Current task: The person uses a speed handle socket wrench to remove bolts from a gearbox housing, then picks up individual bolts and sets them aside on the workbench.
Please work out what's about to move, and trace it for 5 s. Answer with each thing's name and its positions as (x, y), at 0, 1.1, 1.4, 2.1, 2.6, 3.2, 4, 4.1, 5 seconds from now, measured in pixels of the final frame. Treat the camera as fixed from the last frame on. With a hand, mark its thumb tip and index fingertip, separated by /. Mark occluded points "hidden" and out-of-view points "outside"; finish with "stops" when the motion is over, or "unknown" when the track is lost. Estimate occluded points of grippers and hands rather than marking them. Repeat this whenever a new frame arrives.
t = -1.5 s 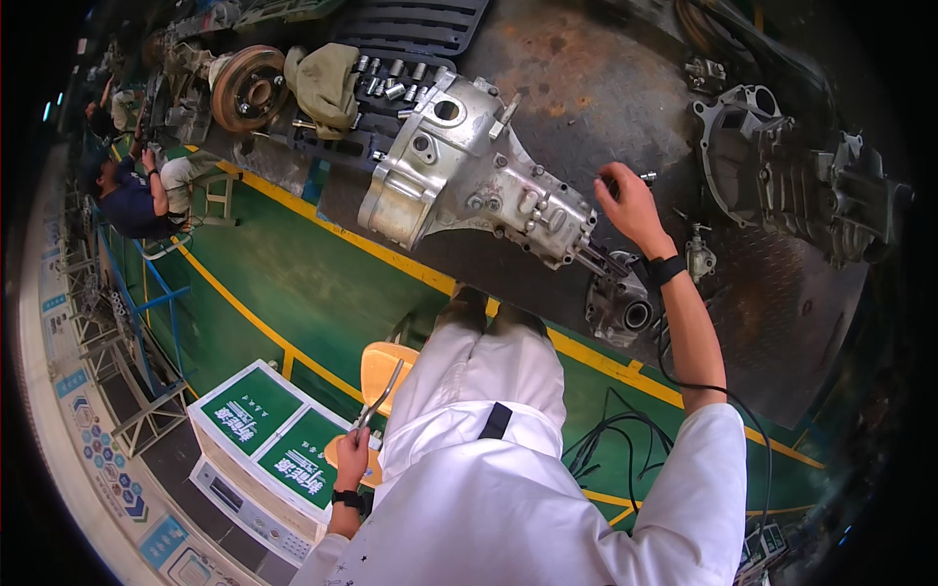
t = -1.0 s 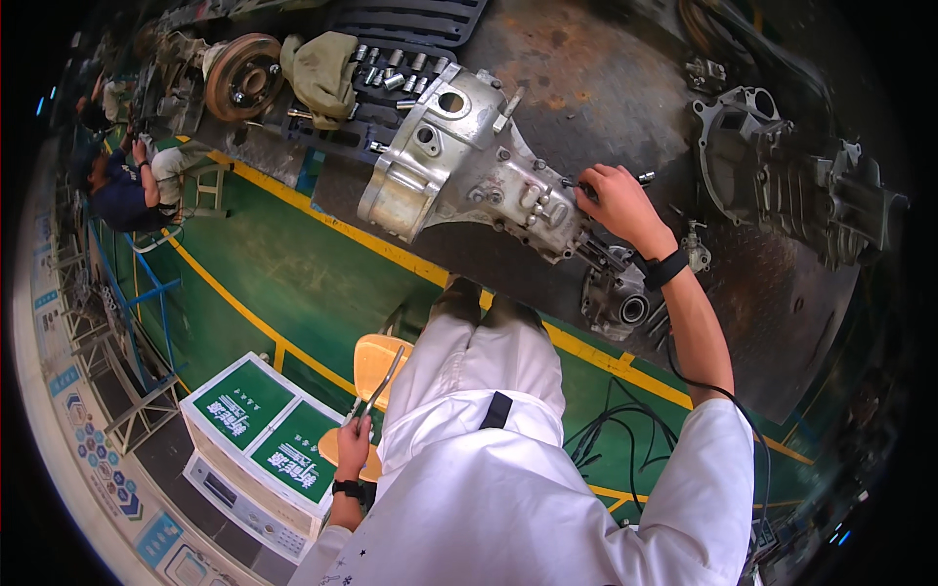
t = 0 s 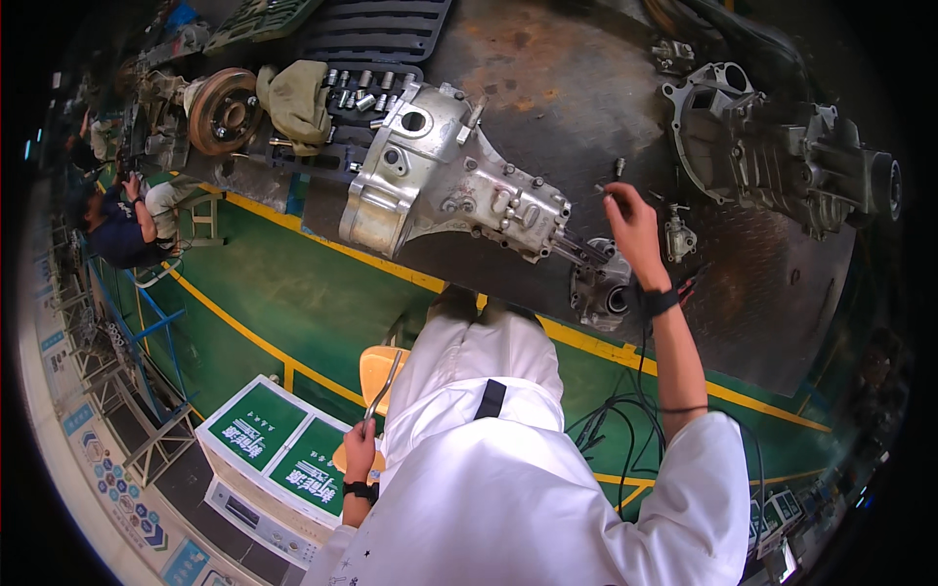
chrome speed handle socket wrench: (362, 437) (345, 385) (341, 369) (479, 444) (569, 364) (620, 304) (586, 333) (602, 308) (634, 306)
dark steel bolt: (601, 189) (512, 241) hidden hidden hidden hidden hidden hidden hidden
left hand: (371, 418)/(372, 428) (365, 368)/(354, 379) (368, 361)/(352, 367) (478, 477)/(460, 455) (485, 306)/(492, 295) (528, 250)/(536, 245) (524, 249)/(532, 246) (525, 252)/(532, 250) (671, 332)/(668, 304)
right hand: (608, 195)/(609, 187) (523, 264)/(520, 240) (525, 265)/(523, 246) (537, 480)/(543, 482) (590, 398)/(598, 383) (565, 330)/(578, 311) (513, 370)/(516, 343) (526, 340)/(536, 320) (660, 331)/(658, 304)

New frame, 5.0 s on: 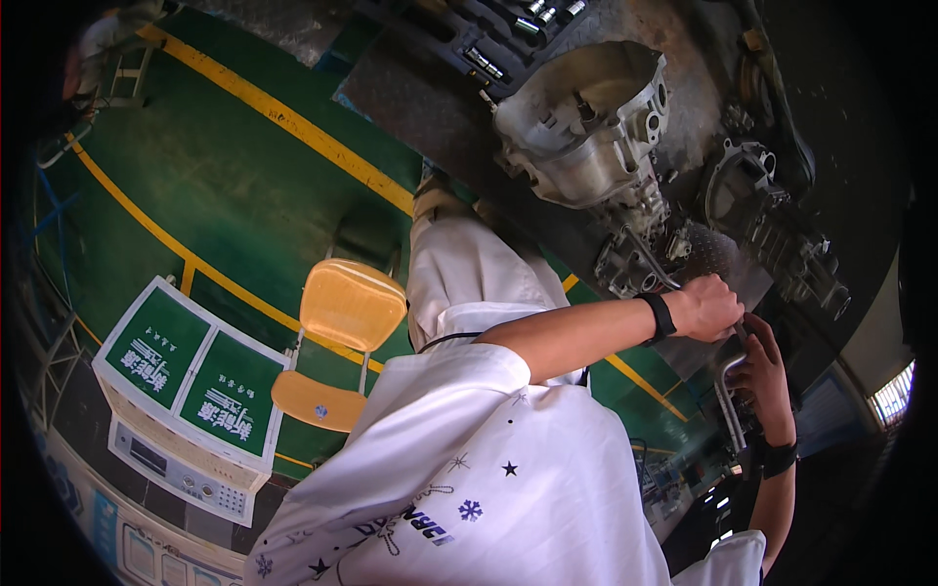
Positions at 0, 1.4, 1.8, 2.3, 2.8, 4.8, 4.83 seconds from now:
chrome speed handle socket wrench: (714, 308) (721, 329) (654, 358) (764, 275) (712, 344) (723, 317) (718, 319)
left hand: (725, 330)/(722, 310) (723, 348)/(726, 333) (664, 381)/(645, 374) (767, 273)/(765, 274) (721, 357)/(707, 350) (723, 339)/(713, 329) (723, 333)/(713, 325)
right hand: (752, 337)/(743, 317) (755, 380)/(750, 382) (782, 375)/(769, 380) (738, 390)/(740, 397) (804, 320)/(782, 349) (828, 332)/(801, 359) (829, 329)/(800, 361)

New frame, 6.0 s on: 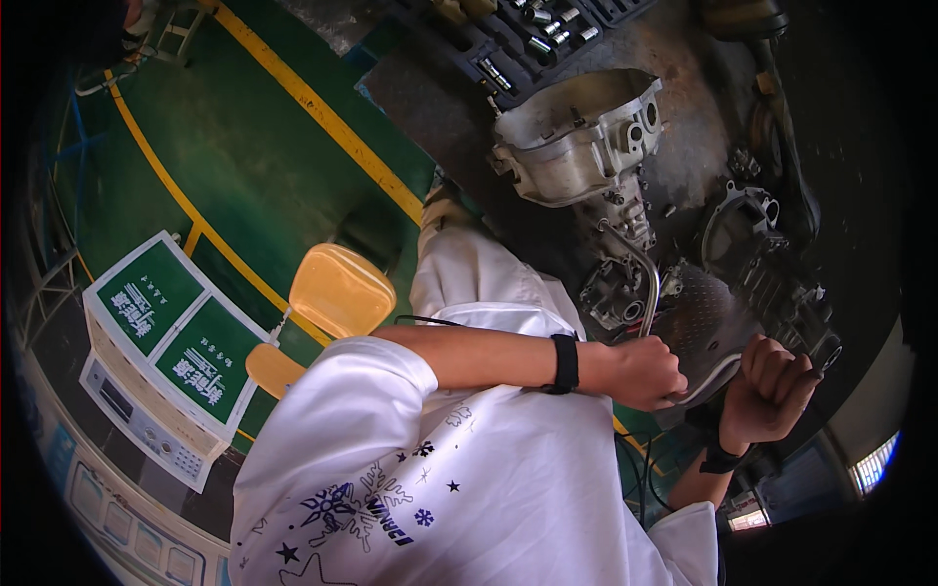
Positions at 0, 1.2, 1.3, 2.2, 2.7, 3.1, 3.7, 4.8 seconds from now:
chrome speed handle socket wrench: (655, 372) (717, 310) (668, 361) (729, 275) (716, 205) (648, 310) (647, 301) (737, 252)
left hand: (667, 397)/(659, 387) (731, 324)/(738, 310) (681, 385)/(677, 373) (735, 311)/(754, 271) (750, 212)/(733, 198) (666, 337)/(657, 328) (671, 325)/(659, 316) (744, 261)/(749, 245)
right hand: (820, 370)/(778, 399) (771, 373)/(735, 394) (805, 348)/(771, 374) (732, 376)/(716, 383) (737, 390)/(717, 399) (805, 332)/(779, 363) (792, 351)/(761, 373) (755, 370)/(721, 398)

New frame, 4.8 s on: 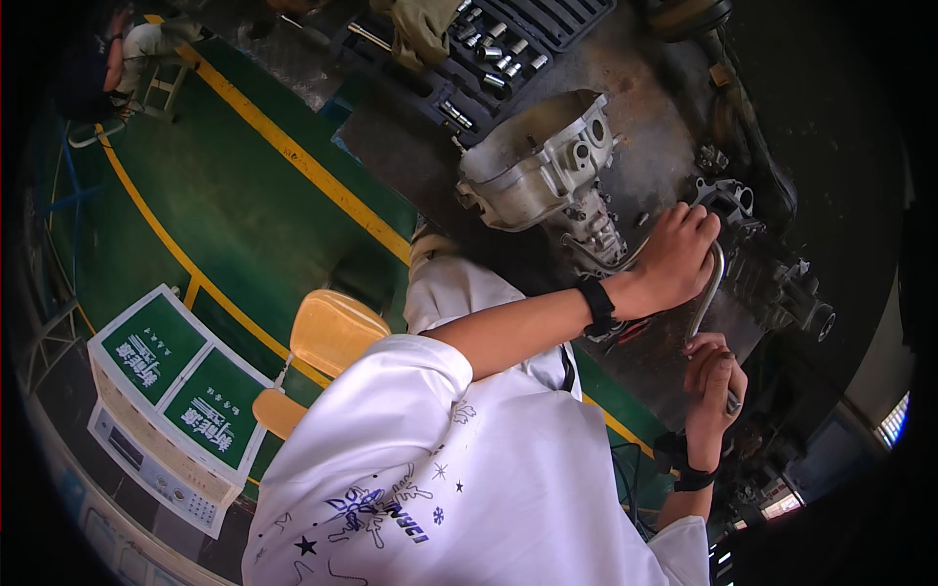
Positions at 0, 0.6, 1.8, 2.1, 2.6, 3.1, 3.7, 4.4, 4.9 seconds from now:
chrome speed handle socket wrench: (693, 243) (642, 354) (618, 356) (608, 321) (685, 341) (662, 307) (739, 223) (729, 272) (711, 156)
left hand: (706, 251)/(707, 234) (655, 380)/(642, 372) (624, 378)/(617, 370) (617, 345)/(620, 341) (708, 365)/(704, 357) (684, 331)/(681, 320) (748, 252)/(759, 220) (739, 310)/(737, 291) (730, 161)/(718, 150)
right hand: (727, 351)/(700, 385) (791, 276)/(769, 278) (781, 316)/(758, 321) (756, 339)/(730, 369) (824, 344)/(797, 369) (807, 279)/(783, 307) (741, 327)/(724, 346) (768, 260)/(753, 283) (760, 309)/(741, 327)

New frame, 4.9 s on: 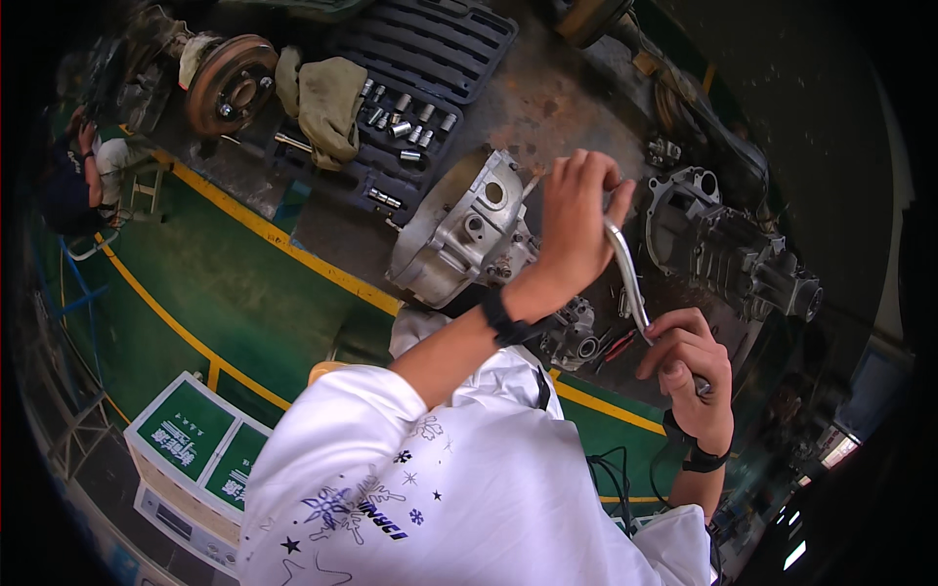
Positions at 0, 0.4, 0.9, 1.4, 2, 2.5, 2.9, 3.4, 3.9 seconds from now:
chrome speed handle socket wrench: (594, 198) (602, 362) (648, 332) (572, 370) (566, 247) (605, 312) (380, 499) (247, 500) (579, 432)
left hand: (632, 186)/(613, 180) (632, 376)/(611, 371) (690, 329)/(672, 321) (599, 383)/(587, 369) (604, 248)/(578, 240) (651, 316)/(618, 317) (289, 545)/(357, 505) (213, 511)/(240, 502) (622, 428)/(634, 398)
right hand: (658, 363)/(655, 372) (732, 282)/(717, 328) (733, 242)/(706, 287) (706, 336)/(672, 368) (736, 315)/(702, 343) (758, 312)/(749, 287) (526, 232)/(530, 233) (539, 227)/(541, 221) (719, 453)/(769, 372)

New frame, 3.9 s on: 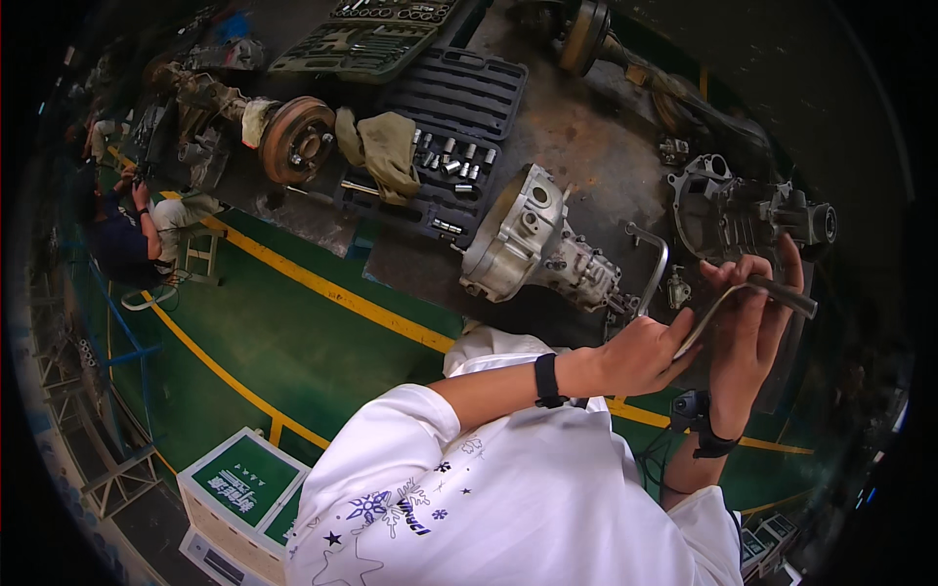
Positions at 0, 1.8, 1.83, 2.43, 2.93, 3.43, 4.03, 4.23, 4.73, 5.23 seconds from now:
chrome speed handle socket wrench: (651, 344) (648, 301) (648, 299) (637, 301) (618, 272) (473, 133) (308, 351) (307, 329) (449, 416) (638, 427)
left hand: (689, 352)/(690, 317) (678, 309)/(676, 289) (679, 309)/(678, 290) (645, 308)/(645, 302) (665, 276)/(659, 269) (523, 115)/(518, 118) (312, 313)/(311, 318) (317, 306)/(314, 305) (495, 429)/(485, 413) (639, 439)/(649, 428)
right hand: (762, 287)/(779, 230) (685, 196)/(675, 214) (682, 194)/(674, 214) (685, 182)/(679, 205) (622, 184)/(625, 191) (597, 216)/(602, 219) (591, 224)/(597, 221) (612, 220)/(621, 223) (611, 405)/(619, 333) (759, 395)/(732, 421)

